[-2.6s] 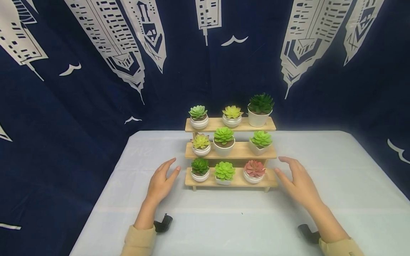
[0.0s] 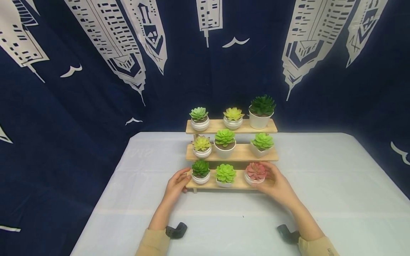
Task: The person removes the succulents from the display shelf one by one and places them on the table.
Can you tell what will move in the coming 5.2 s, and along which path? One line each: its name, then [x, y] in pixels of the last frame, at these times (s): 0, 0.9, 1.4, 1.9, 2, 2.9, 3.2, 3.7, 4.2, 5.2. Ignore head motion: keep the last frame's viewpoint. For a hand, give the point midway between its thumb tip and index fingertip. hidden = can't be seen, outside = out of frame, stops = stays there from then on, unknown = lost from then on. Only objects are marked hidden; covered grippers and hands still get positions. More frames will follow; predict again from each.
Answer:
pink succulent in round white pot: [256, 174] [269, 170] [284, 164] [295, 159] [296, 158] [286, 152] [285, 153] [284, 155] stops
right hand: [261, 174] [273, 170] [289, 165] [300, 159] [301, 157] [292, 152] [291, 153] [290, 156] [290, 156] [295, 148]

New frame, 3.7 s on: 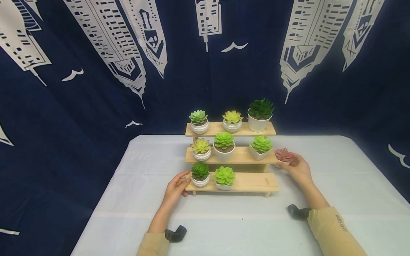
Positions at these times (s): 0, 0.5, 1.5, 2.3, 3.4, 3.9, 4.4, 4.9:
right hand: [289, 158] [288, 158] [293, 150] [287, 159] [255, 168] [238, 176] [233, 176] [237, 175]

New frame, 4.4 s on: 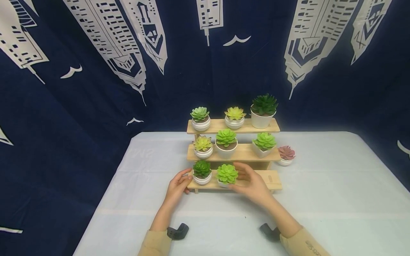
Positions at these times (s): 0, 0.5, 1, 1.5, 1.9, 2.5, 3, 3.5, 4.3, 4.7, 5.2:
bright green succulent in white pot: [227, 176] [231, 174] [239, 173] [249, 171] [263, 167] [285, 163] [294, 162] [297, 163] [295, 169] [293, 170] [291, 171]
right hand: [236, 175] [239, 173] [248, 172] [259, 169] [274, 165] [295, 163] [301, 163] [305, 164] [304, 170] [302, 170] [300, 171]

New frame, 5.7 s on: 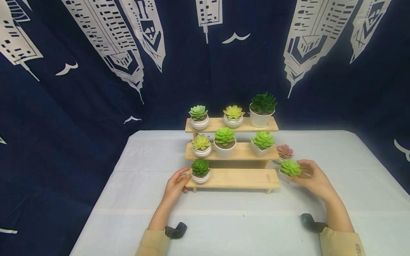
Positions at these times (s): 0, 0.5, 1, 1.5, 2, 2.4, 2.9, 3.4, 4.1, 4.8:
right hand: [298, 169] [301, 163] [299, 157] [287, 153] [268, 153] [248, 155] [227, 160] [217, 169] [211, 173] [206, 172]

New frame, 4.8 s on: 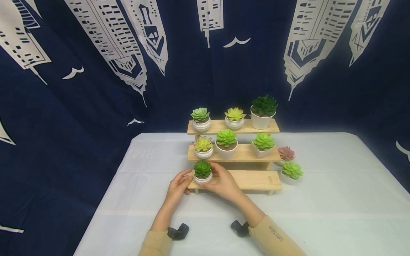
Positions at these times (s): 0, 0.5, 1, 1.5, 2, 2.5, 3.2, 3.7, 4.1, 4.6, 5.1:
small dark green succulent in round white pot: [202, 172] [208, 173] [220, 174] [237, 177] [259, 182] [277, 186] [295, 192] stops
right hand: [207, 174] [213, 174] [225, 177] [242, 180] [262, 183] [280, 186] [297, 192] [302, 195] [302, 197] [300, 197] [300, 193]

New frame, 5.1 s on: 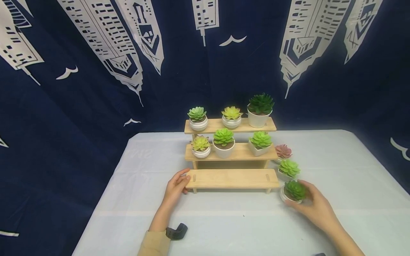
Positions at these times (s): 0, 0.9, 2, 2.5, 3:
right hand: [297, 190] [292, 169] [272, 146] [266, 141] [268, 140]

